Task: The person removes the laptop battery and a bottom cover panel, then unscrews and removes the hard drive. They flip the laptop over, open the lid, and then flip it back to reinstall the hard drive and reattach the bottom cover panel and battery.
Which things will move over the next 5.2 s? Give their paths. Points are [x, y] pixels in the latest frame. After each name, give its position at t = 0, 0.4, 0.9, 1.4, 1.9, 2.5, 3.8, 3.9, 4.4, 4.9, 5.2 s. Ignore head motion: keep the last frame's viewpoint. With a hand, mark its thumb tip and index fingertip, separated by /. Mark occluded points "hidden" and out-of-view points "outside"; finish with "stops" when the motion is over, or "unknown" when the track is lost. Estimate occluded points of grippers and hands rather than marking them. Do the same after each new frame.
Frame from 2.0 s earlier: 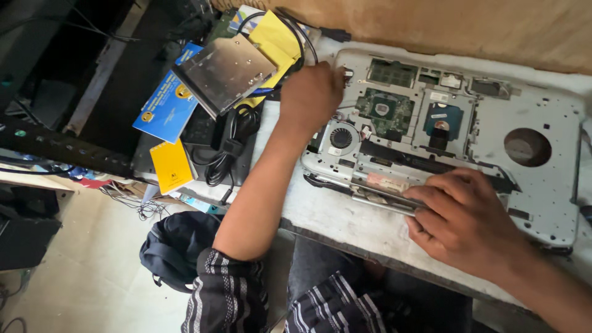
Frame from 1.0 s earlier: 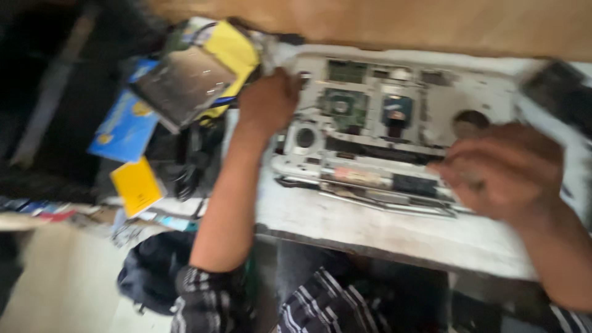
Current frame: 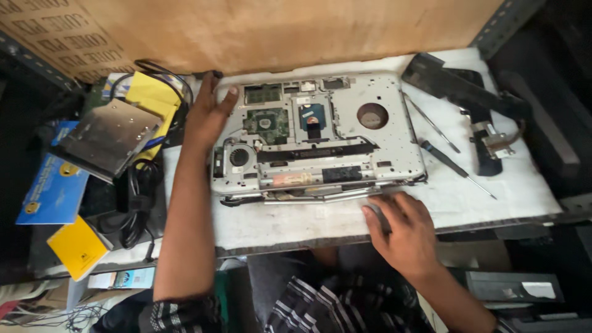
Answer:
dark-handled screwdriver: [454, 167] [454, 167] [454, 167] [454, 167] [454, 167] [454, 151] [363, 78] [360, 78] [399, 54] [395, 39] [361, 60]
left hand: [235, 88]/[209, 73] [234, 89]/[225, 85] [240, 97]/[233, 97] [225, 94]/[225, 112] [227, 96]/[223, 117] [224, 93]/[223, 101] [220, 96]/[213, 91] [219, 98]/[211, 91] [230, 106]/[223, 97] stops
right hand: [365, 210]/[372, 198] [363, 212]/[371, 198] [361, 211]/[369, 202] [363, 206]/[378, 205] [415, 188]/[422, 187] [464, 158]/[465, 149] [372, 80]/[386, 41] [369, 77]/[383, 43] [408, 47]/[425, 12] [401, 35]/outside [373, 60]/[375, 23]

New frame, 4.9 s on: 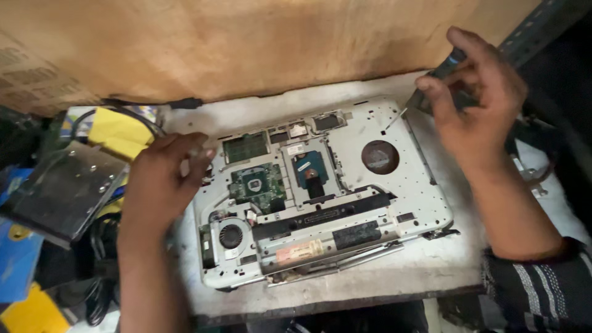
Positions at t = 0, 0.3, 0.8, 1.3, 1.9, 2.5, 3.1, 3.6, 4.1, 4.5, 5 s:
dark-handled screwdriver: [424, 89] [383, 120] [358, 163] [357, 169] [357, 187] [365, 176] [365, 182] [362, 178] [367, 178] [367, 181] [365, 187]
left hand: [208, 155]/[202, 139] [208, 155]/[200, 142] [210, 157]/[202, 143] [212, 158]/[203, 143] [216, 159]/[210, 148] [342, 190]/[352, 176] [355, 193]/[350, 181] [356, 189]/[360, 178] [360, 185]/[364, 174] [363, 189]/[363, 174] [364, 195]/[353, 182]
right hand: [428, 77]/[456, 37] [393, 110]/[401, 71] [363, 154]/[364, 114] [349, 173]/[360, 130] [344, 190]/[341, 157] [353, 166]/[350, 133] [349, 190]/[342, 150] [355, 177]/[346, 147] [366, 170]/[351, 142] [366, 176]/[353, 147] [370, 175]/[351, 151]

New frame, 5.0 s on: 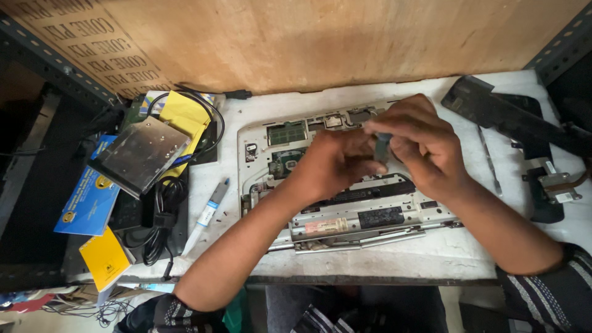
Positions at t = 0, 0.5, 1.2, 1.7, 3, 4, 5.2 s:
dark-handled screwdriver: [381, 151] [381, 146] [387, 144] [417, 122] [319, 106] [316, 105] [310, 102]
left hand: [384, 170]/[375, 159] [359, 182]/[368, 177] [368, 183]/[365, 173] [236, 162]/[223, 152] [319, 130]/[324, 122] [315, 121]/[317, 118] [317, 118]/[320, 104]
right hand: [387, 144]/[373, 126] [389, 139]/[380, 116] [405, 132]/[400, 115] [447, 100]/[438, 86] [315, 85]/[299, 59] [303, 97]/[300, 69] [303, 108]/[297, 80]

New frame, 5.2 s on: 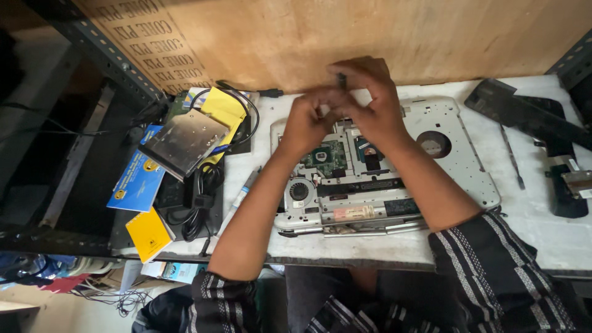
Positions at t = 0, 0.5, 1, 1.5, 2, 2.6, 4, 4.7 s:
dark-handled screwdriver: [340, 94] [340, 97] [341, 96] [344, 99] [380, 75] [395, 77] [392, 88] [394, 87]
left hand: [344, 111]/[348, 98] [346, 114]/[344, 98] [344, 111]/[345, 95] [345, 125]/[337, 110] [333, 134]/[334, 131] [246, 164]/[241, 158] [311, 120]/[306, 111] [329, 127]/[328, 118]
right hand: [336, 98]/[333, 71] [343, 94]/[333, 70] [341, 83]/[333, 70] [335, 92]/[333, 70] [378, 59]/[378, 32] [397, 62]/[393, 42] [385, 70]/[392, 48] [393, 78]/[385, 52]

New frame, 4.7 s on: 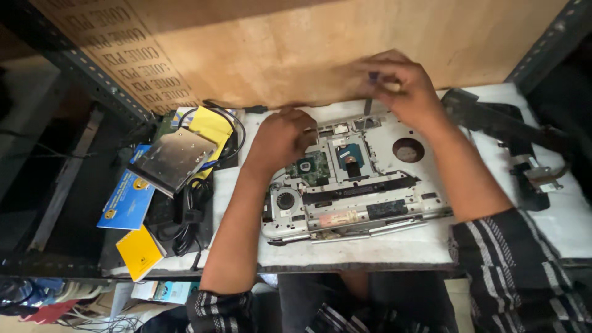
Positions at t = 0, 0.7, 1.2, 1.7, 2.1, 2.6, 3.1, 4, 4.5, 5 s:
dark-handled screwdriver: [369, 100] [365, 109] [368, 109] [365, 110] [363, 109] [374, 107] [375, 106] [397, 87] [401, 84] [364, 121]
left hand: [313, 139]/[312, 130] [359, 125]/[365, 120] [367, 119]/[370, 108] [367, 121]/[369, 108] [366, 121]/[366, 108] [372, 121]/[375, 107] [373, 118]/[371, 112] [366, 141]/[364, 137] [360, 138]/[356, 132] [244, 180]/[228, 166]
right hand: [368, 92]/[358, 69] [364, 99]/[354, 81] [368, 97]/[361, 81] [367, 112]/[363, 88] [365, 115]/[362, 92] [372, 93]/[371, 74] [377, 92]/[368, 73] [408, 71]/[404, 50] [415, 67]/[414, 48] [361, 110]/[353, 87]

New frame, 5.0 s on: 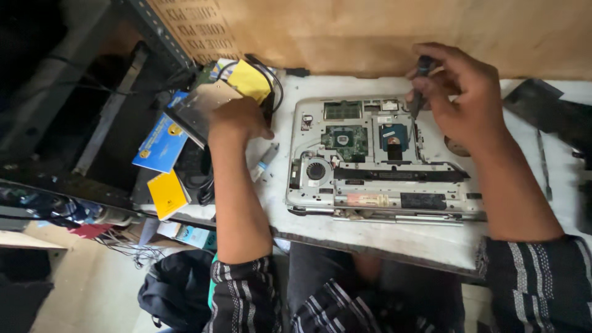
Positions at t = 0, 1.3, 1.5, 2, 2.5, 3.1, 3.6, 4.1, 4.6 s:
dark-handled screwdriver: [419, 94] [386, 127] [389, 127] [391, 127] [392, 130] [393, 130] [395, 131] [393, 129] [399, 123]
left hand: [270, 141]/[257, 124] [377, 137]/[385, 130] [381, 136]/[389, 132] [389, 150]/[397, 129] [391, 150]/[386, 138] [390, 158]/[383, 142] [391, 151]/[380, 140] [382, 164]/[391, 138] [372, 167]/[371, 156]
right hand: [418, 82]/[416, 51] [383, 116]/[384, 92] [387, 117]/[389, 98] [390, 129]/[387, 106] [398, 125]/[388, 104] [394, 134]/[388, 113] [403, 128]/[395, 115] [396, 142]/[393, 119] [390, 132]/[385, 107]

